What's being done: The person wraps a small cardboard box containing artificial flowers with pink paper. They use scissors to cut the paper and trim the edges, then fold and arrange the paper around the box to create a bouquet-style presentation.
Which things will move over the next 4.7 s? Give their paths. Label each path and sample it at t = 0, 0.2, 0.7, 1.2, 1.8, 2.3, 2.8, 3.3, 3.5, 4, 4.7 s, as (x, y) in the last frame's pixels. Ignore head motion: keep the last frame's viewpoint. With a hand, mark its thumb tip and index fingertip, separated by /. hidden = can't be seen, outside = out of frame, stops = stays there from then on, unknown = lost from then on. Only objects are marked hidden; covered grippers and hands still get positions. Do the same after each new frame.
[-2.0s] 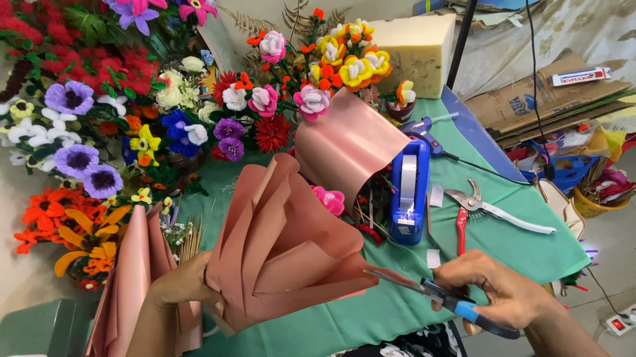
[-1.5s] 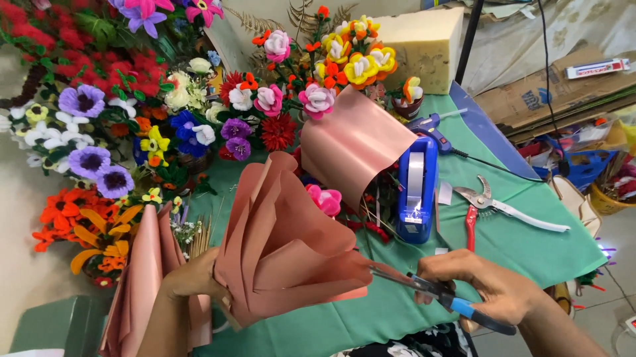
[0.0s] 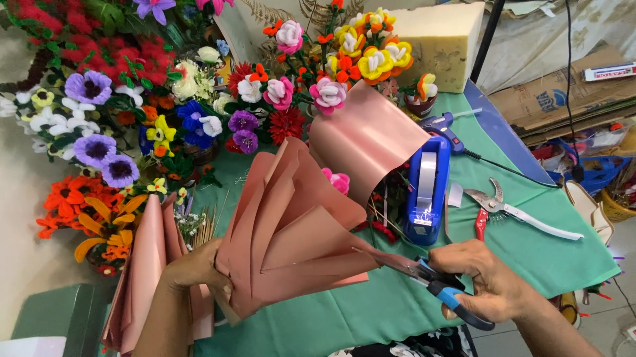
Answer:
pink paper-wrapped flower box bouquet: (283, 236) (283, 235) (284, 234) (289, 241) (294, 242) stops
blue and black scissors: (432, 278) (430, 273) (427, 271) (425, 276) (415, 273) (412, 269) (414, 274) (413, 273) (414, 272) (408, 270) (405, 269)
left hand: (234, 289)/(248, 248) (232, 288)/(246, 259) (233, 289)/(247, 249) (237, 289)/(257, 249) (239, 288)/(257, 252) (241, 286)/(259, 247) (239, 289)/(257, 250) (243, 287)/(261, 247) (244, 285)/(264, 243) (241, 285)/(261, 246) (243, 288)/(261, 249)
right hand: (438, 307)/(454, 296) (438, 300)/(455, 290) (435, 296)/(450, 293) (429, 303)/(440, 288) (416, 296)/(428, 277) (421, 287)/(435, 286) (416, 295)/(439, 276) (413, 294)/(439, 279) (414, 292)/(441, 278) (417, 280)/(413, 290) (401, 291)/(428, 272)

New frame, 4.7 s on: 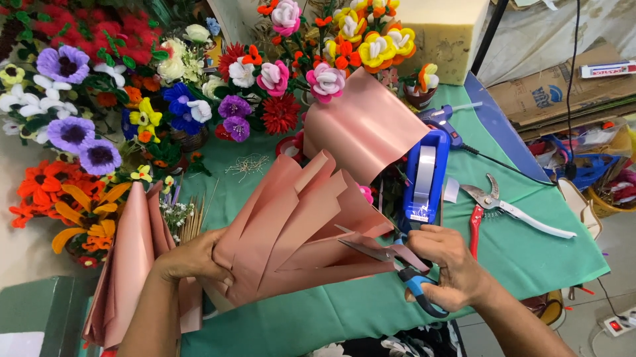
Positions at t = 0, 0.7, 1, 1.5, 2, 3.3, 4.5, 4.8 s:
pink paper-wrapped flower box bouquet: (290, 238) (288, 227) (265, 197) (216, 168) (265, 186) (222, 206) (244, 203) (253, 207)
blue and black scissors: (405, 269) (417, 260) (406, 211) (334, 191) (300, 246) (278, 265) (346, 266) (356, 271)
thin pink paper strip: (402, 252) (410, 232) (370, 193) (363, 240) stops
left hand: (235, 283)/(253, 243) (230, 277)/(247, 234) (220, 276)/(228, 233) (227, 261)/(220, 213) (267, 245)/(251, 207) (239, 275)/(235, 237) (256, 269)/(252, 237) (266, 278)/(264, 269)
right hand: (401, 293)/(428, 272) (419, 287)/(405, 265) (408, 230)/(387, 225) (334, 211)/(354, 186) (282, 261)/(296, 245) (295, 278)/(287, 252) (335, 278)/(334, 259) (344, 291)/(343, 270)

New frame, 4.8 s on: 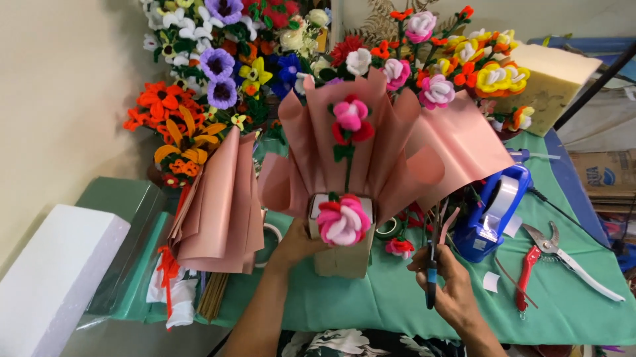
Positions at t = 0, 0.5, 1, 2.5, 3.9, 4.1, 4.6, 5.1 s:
pink paper-wrapped flower box bouquet: (345, 178) (355, 194) (343, 185) (341, 181) (359, 209) (361, 210) (364, 210) (367, 210)
blue and black scissors: (432, 260) (465, 267) (484, 266) (366, 259) (512, 281) (513, 249) (512, 242) (511, 241)
left hand: (338, 244)/(336, 236) (341, 247)/(344, 227) (328, 247)/(322, 240) (324, 253)/(343, 219) (341, 260)/(333, 243) (341, 262)/(335, 245) (335, 261)/(325, 233) (335, 260)/(326, 229)
right hand: (418, 273)/(417, 257) (446, 285)/(443, 257) (461, 285)/(453, 260) (377, 278)/(378, 242) (558, 309)/(542, 240) (555, 286)/(547, 217) (563, 280)/(548, 221) (567, 277)/(549, 222)

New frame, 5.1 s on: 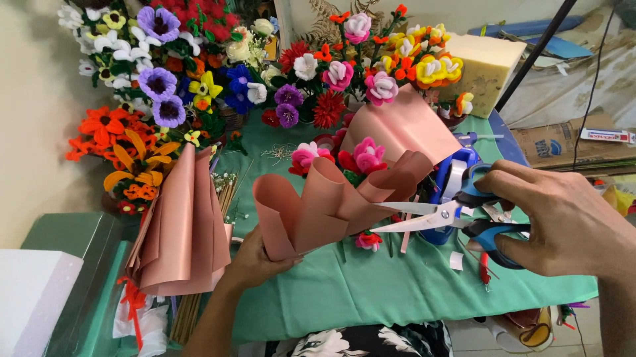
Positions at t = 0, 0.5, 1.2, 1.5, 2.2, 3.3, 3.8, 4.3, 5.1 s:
pink paper-wrapped flower box bouquet: (326, 206) (328, 205) (332, 206) (330, 205) (329, 206) (295, 203) (299, 207) (310, 208) (310, 206)
blue and black scissors: (453, 216) (455, 212) (455, 215) (454, 215) (451, 217) (421, 224) (422, 224) stops
right hand: (502, 241)/(481, 193) (505, 232)/(484, 198) (501, 236)/(485, 210) (499, 235)/(487, 214) (494, 240)/(486, 214) (476, 244)/(483, 218) (480, 248)/(473, 214) (479, 250)/(469, 214) (476, 250)/(471, 227)

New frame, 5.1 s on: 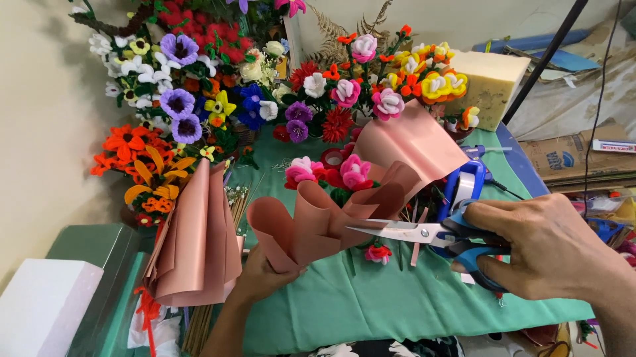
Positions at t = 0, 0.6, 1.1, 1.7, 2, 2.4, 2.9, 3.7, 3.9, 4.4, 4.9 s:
blue and black scissors: (435, 236) (435, 237) (428, 232) (426, 236) (422, 241) (424, 246) (426, 248) (427, 250) stops
left hand: (307, 271)/(298, 247) (305, 267)/(293, 246) (308, 266)/(295, 241) (308, 268)/(291, 233) (306, 268)/(296, 247) (306, 270)/(297, 244) (306, 269)/(297, 240) (305, 271)/(297, 242) (306, 272)/(298, 244) (307, 272)/(297, 244) (307, 273)/(296, 238)
right hand: (484, 261)/(478, 239) (474, 263)/(482, 242) (459, 263)/(475, 240) (451, 268)/(486, 247) (453, 273)/(484, 254) (457, 274)/(497, 259) (462, 276)/(492, 263) (466, 278)/(498, 272) (458, 282)/(480, 263) (466, 288)/(481, 264) (459, 286)/(486, 270)

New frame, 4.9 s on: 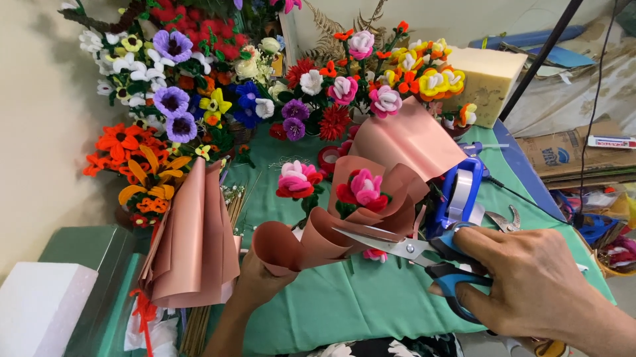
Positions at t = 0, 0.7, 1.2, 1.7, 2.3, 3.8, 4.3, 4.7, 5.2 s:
pink paper-wrapped flower box bouquet: (326, 223) (328, 227) (332, 227) (332, 227) (342, 232) (346, 219) stops
blue and black scissors: (420, 252) (422, 260) (422, 260) (425, 261) (429, 260) (454, 275) (451, 270) stops
left hand: (303, 272)/(292, 238) (303, 276)/(297, 254) (304, 277)/(298, 251) (304, 278)/(298, 255) (310, 282)/(301, 240) (300, 263)/(290, 226) stops
right hand: (455, 284)/(482, 268) (444, 290)/(476, 274) (462, 293)/(480, 274) (461, 295)/(477, 275) (454, 303)/(483, 280) (461, 307)/(494, 297) (469, 303)/(494, 287) (480, 301)/(491, 283) (470, 302)/(498, 288)

